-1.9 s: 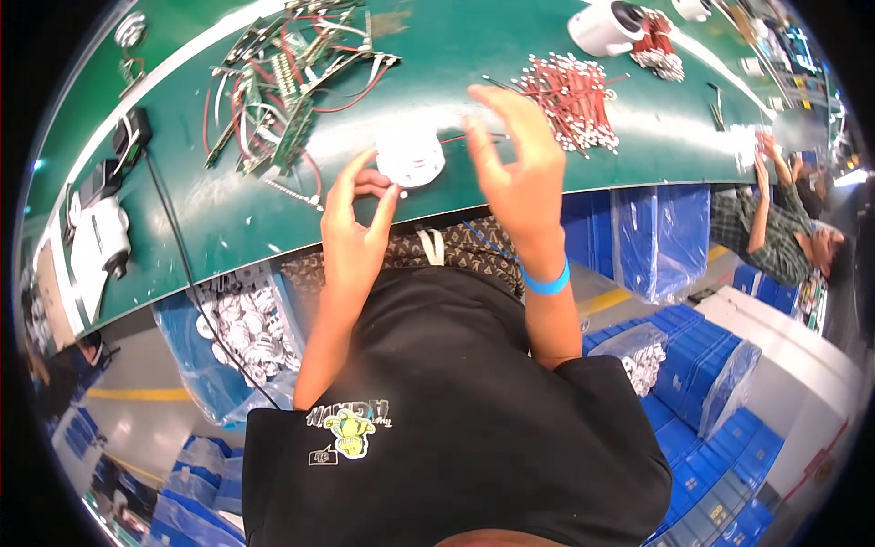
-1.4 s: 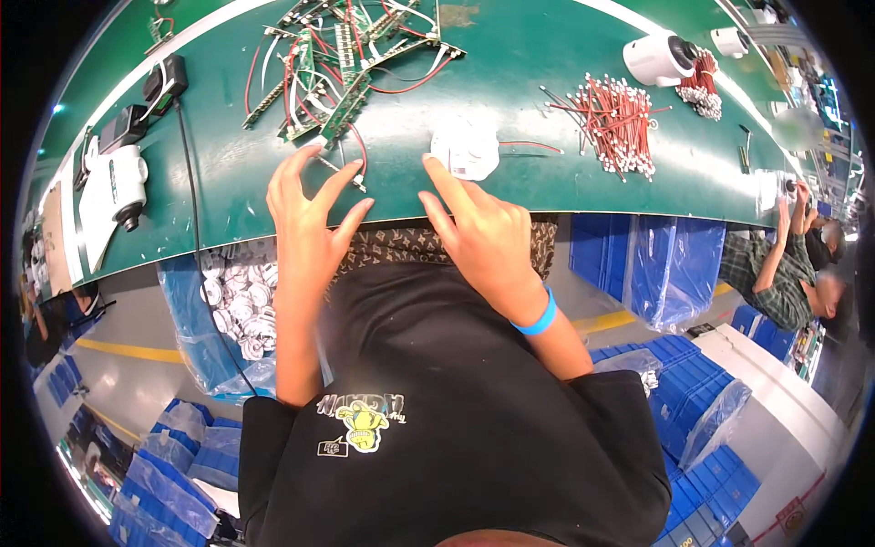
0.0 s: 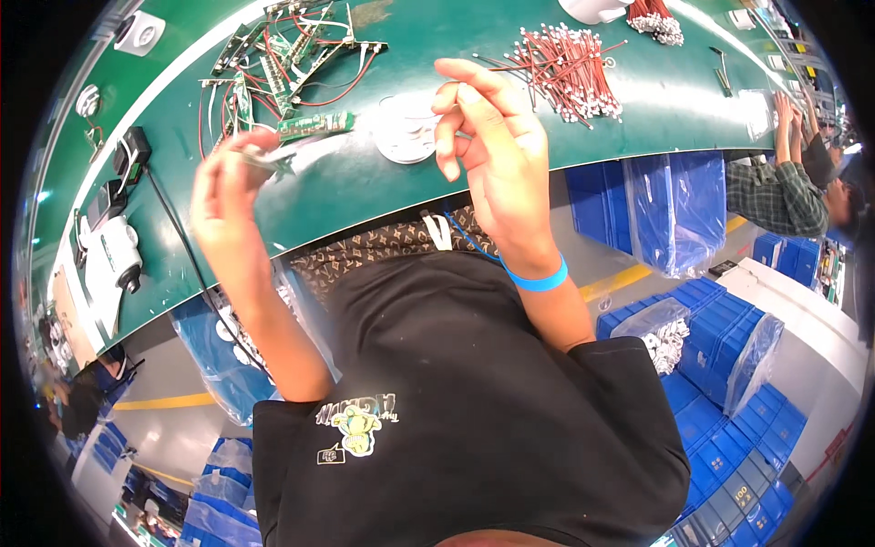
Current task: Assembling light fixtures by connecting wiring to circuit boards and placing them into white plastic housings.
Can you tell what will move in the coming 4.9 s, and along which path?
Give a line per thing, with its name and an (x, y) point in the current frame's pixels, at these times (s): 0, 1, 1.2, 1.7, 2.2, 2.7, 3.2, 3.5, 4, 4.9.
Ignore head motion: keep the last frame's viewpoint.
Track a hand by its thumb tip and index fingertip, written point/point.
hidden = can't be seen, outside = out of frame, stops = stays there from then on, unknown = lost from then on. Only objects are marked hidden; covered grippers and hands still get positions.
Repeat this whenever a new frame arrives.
green circuit board pair with wires: (294, 141) (337, 153) (323, 151) (350, 187) (349, 178) (352, 185) (350, 198) (358, 191) (352, 194) (373, 209)
red wire with white connectors: (466, 127) (466, 127) (466, 127) (466, 127) (466, 127) (466, 127) (475, 115) (459, 117) (438, 115) (387, 168)
left hand: (227, 155)/(244, 133) (325, 120)/(315, 95) (322, 149)/(316, 87) (343, 204)/(351, 123) (374, 218)/(351, 135) (324, 184)/(328, 143) (297, 172)/(332, 143) (314, 167)/(342, 138) (313, 174)/(340, 148) (332, 172)/(362, 144)
right hand: (470, 91)/(444, 69) (431, 93)/(411, 89) (404, 107)/(395, 103) (363, 154)/(365, 148) (367, 170)/(364, 159) (442, 139)/(459, 87) (505, 108)/(488, 87) (488, 115)/(485, 91) (448, 132)/(439, 116) (389, 188)/(386, 180)

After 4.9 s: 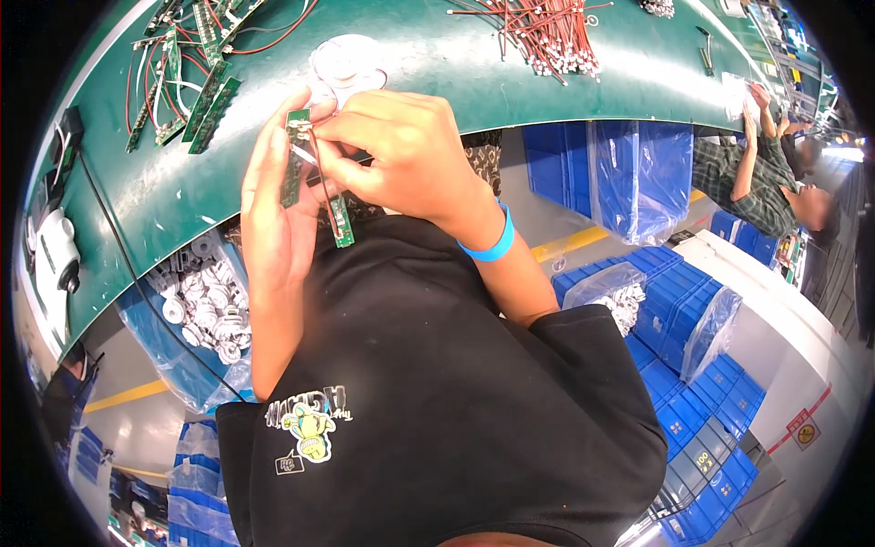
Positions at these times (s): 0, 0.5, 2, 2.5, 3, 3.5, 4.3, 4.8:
round white plastic housing: (347, 68) (347, 68) (371, 85) outside outside hidden hidden hidden
green circuit board pair with wires: (309, 170) (307, 175) (350, 49) hidden hidden hidden hidden hidden
round white plastic housing: hidden hidden hidden hidden hidden (197, 293) (307, 98) (310, 128)
red wire with white connectors: hidden hidden hidden hidden hidden hidden (526, 13) (353, 125)
left hand: (261, 128)/(299, 94) (255, 140)/(301, 98) (176, 322)/(212, 304) (248, 235)/(235, 235) (237, 234)/(224, 240) (198, 313)/(194, 275) (343, 123)/(261, 39) (352, 159)/(243, 74)
right hand: (328, 144)/(324, 133) (322, 141)/(324, 128) (382, 39)/(360, 74) unknown

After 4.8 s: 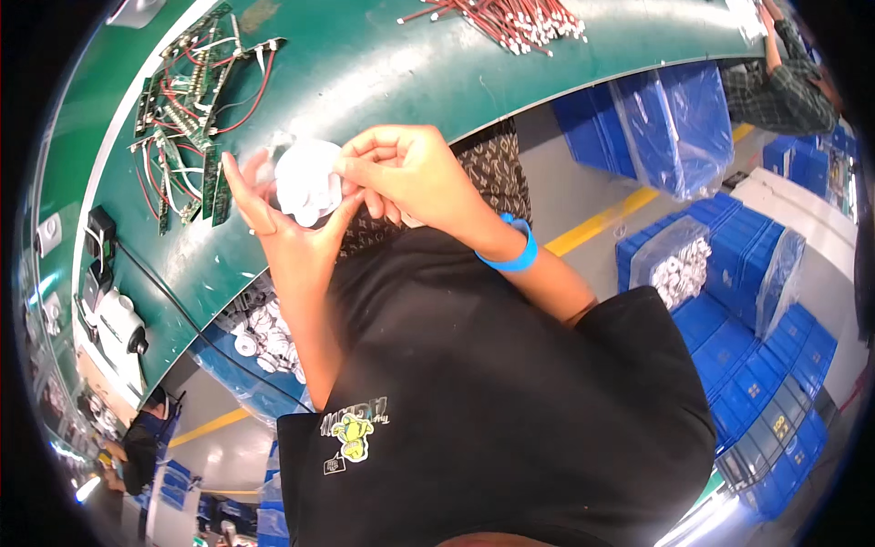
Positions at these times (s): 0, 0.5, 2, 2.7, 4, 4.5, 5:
round white plastic housing: (309, 179) (300, 186) (341, 133) stops
green circuit board pair with wires: hidden hidden (191, 195) (153, 233) (218, 233) (304, 230) (301, 235)
red wire with white connectors: (344, 167) (335, 172) (428, 137) hidden hidden hidden hidden
left hand: (359, 193)/(232, 152) (347, 197)/(242, 137) (211, 225)/(188, 214) (154, 242)/(139, 241) (169, 258)/(178, 197) (245, 219)/(268, 159) (232, 225)/(268, 172)
right hand: (344, 166)/(344, 176) (331, 176)/(336, 185) (309, 180)/(299, 174) (307, 181)/(299, 175) (274, 149)/(268, 137) (284, 194)/(279, 186) (308, 228)/(293, 189)

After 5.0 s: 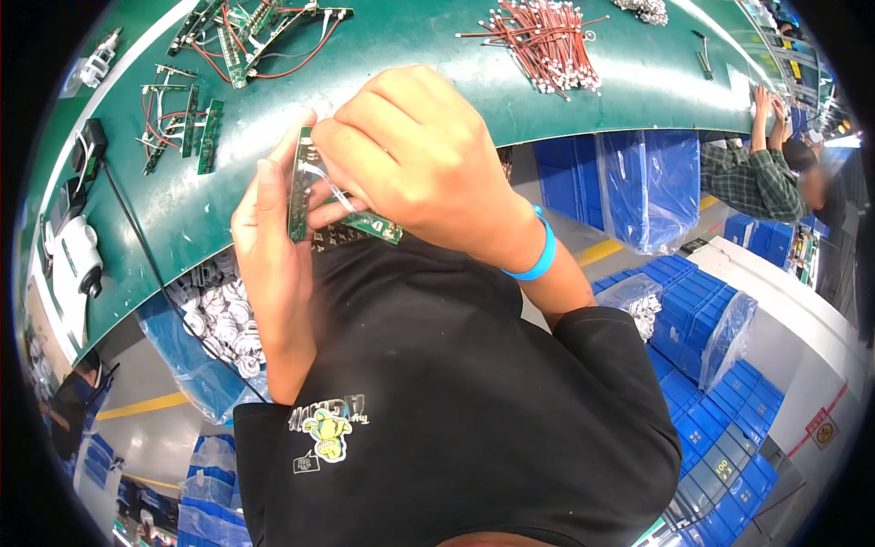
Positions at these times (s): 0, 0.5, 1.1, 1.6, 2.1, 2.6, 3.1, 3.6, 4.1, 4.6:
green circuit board pair with wires: (320, 196) (324, 196) (321, 202) (322, 228) (331, 217) (338, 222) (346, 213) (346, 213) (355, 218) (358, 220)
red wire with white connectors: hidden hidden hidden (457, 134) (419, 126) (358, 170) (349, 160) (358, 155) (367, 154) (368, 157)
left hand: (257, 162)/(304, 125) (255, 165)/(304, 130) (236, 162)/(298, 124) (241, 159)/(310, 120) (222, 166)/(292, 116) (233, 166)/(310, 119) (246, 179)/(319, 126) (280, 210)/(332, 135) (340, 212)/(339, 142) (332, 208)/(346, 145)
right hand: (339, 185)/(345, 140) (336, 180)/(341, 142) (344, 146)/(337, 110) (484, 147)/(484, 129) (435, 129)/(431, 112) (374, 175)/(379, 162) (363, 179)/(370, 166) (364, 181)/(372, 169) (366, 185)/(375, 171) (365, 188)/(377, 171)

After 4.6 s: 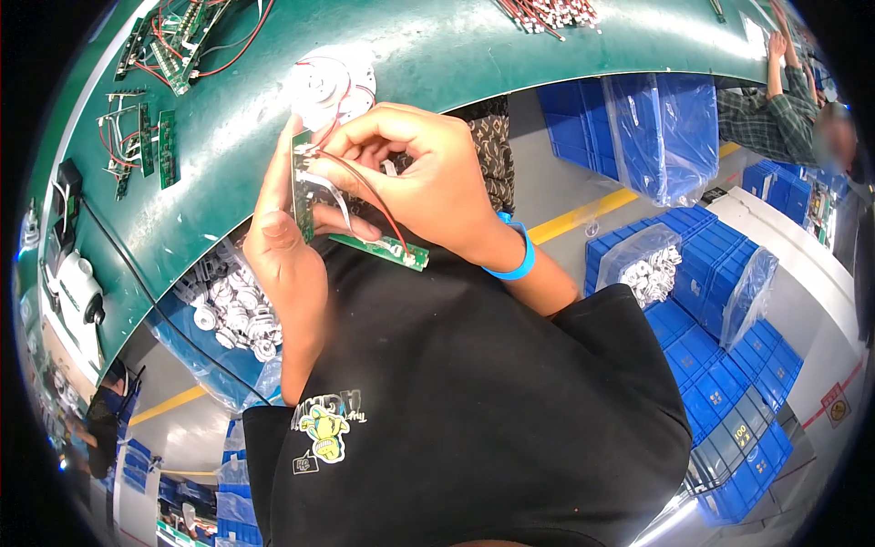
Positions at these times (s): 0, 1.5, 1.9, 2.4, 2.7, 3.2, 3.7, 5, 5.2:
round white plastic housing: (334, 88) (310, 97) hidden hidden hidden hidden hidden hidden hidden
green circuit board pair with wires: (328, 205) (300, 187) hidden hidden hidden hidden hidden hidden hidden
red wire with white connectors: (328, 134) (278, 127) hidden hidden hidden hidden hidden hidden hidden
left hand: (267, 215)/(300, 127) (174, 218)/(238, 120) (183, 212)/(138, 221) (185, 278)/(190, 266) (143, 336)/(153, 299) (128, 322)/(135, 317) (253, 307)/(253, 300) (243, 223)/(241, 221) (261, 267)/(256, 252)
right hand: (321, 173)/(332, 151) (333, 140)/(325, 44) unknown

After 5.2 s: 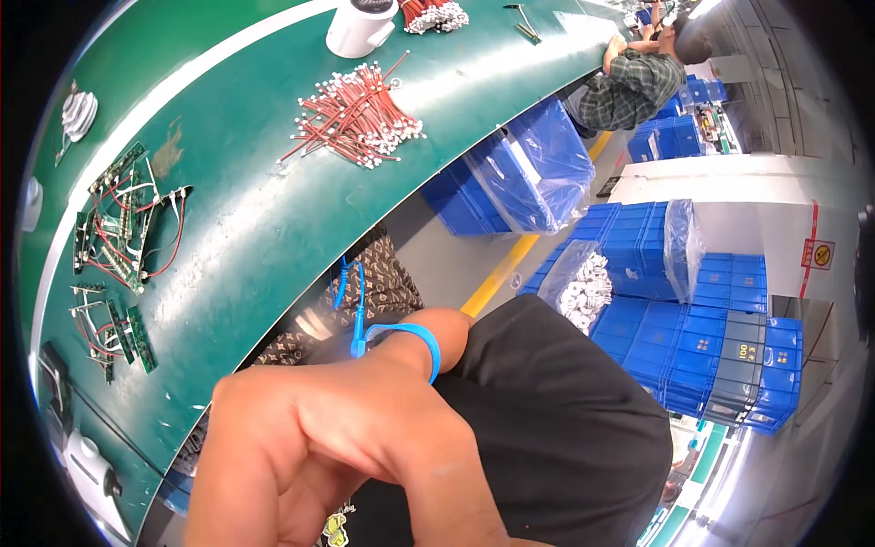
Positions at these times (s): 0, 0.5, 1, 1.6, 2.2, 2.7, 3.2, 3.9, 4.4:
round white plastic housing: hidden (243, 384) (201, 322) (199, 314) (219, 306) (215, 307) (222, 304) stops
red wire with white connectors: hidden hidden (249, 152) (282, 253) (248, 283) (246, 289) (244, 283) (262, 281) (262, 281)
green circuit board pair with wires: (101, 338) (101, 338) (101, 338) (101, 338) (101, 338) (101, 338) (101, 338) (101, 338) (113, 354)
left hand: (250, 429)/(242, 418) (276, 401)/(201, 354) (247, 325)/(163, 309) (252, 328)/(165, 344) (253, 311)/(196, 282) (248, 312)/(189, 285) (255, 307)/(203, 282) (135, 396)/(130, 375) (115, 359)/(100, 358)
right hand: outside (285, 187)/(276, 171) (245, 149)/(242, 140) (293, 243)/(289, 246) (238, 296)/(237, 294) (235, 299)/(235, 295) (240, 293)/(241, 294) (231, 219)/(234, 179) (197, 189)/(189, 176)

